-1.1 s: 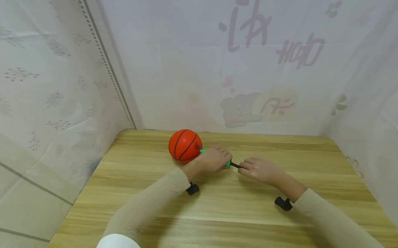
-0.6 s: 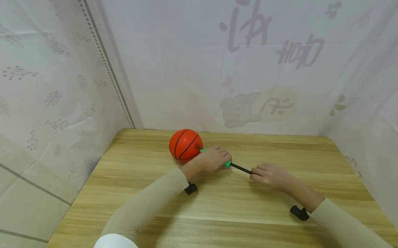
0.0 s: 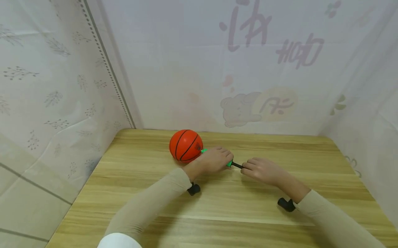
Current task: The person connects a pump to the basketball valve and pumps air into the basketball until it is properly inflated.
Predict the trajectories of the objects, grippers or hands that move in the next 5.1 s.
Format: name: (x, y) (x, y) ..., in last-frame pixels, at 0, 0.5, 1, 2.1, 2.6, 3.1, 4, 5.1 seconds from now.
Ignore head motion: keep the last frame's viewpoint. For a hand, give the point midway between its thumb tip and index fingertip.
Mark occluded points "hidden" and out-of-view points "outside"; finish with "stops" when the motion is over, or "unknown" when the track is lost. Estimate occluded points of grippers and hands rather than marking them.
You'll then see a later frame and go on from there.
left hand: (226, 166) (227, 164) (206, 146) (195, 148) stops
right hand: (239, 172) (236, 166) (241, 166) (235, 165) (227, 160) (213, 152) (201, 154) (205, 155)

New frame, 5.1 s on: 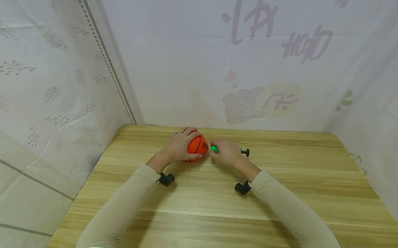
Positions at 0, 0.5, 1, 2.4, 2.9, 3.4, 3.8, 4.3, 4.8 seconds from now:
green hand pump with black handle: (229, 150) (231, 150) (232, 151) (248, 151) (256, 152) (260, 155) stops
left hand: (196, 145) (197, 146) (197, 146) (197, 145) (197, 145) (197, 145) (197, 145) (197, 144) (192, 137)
right hand: (206, 151) (208, 152) (210, 152) (226, 151) (235, 152) (240, 154) stops

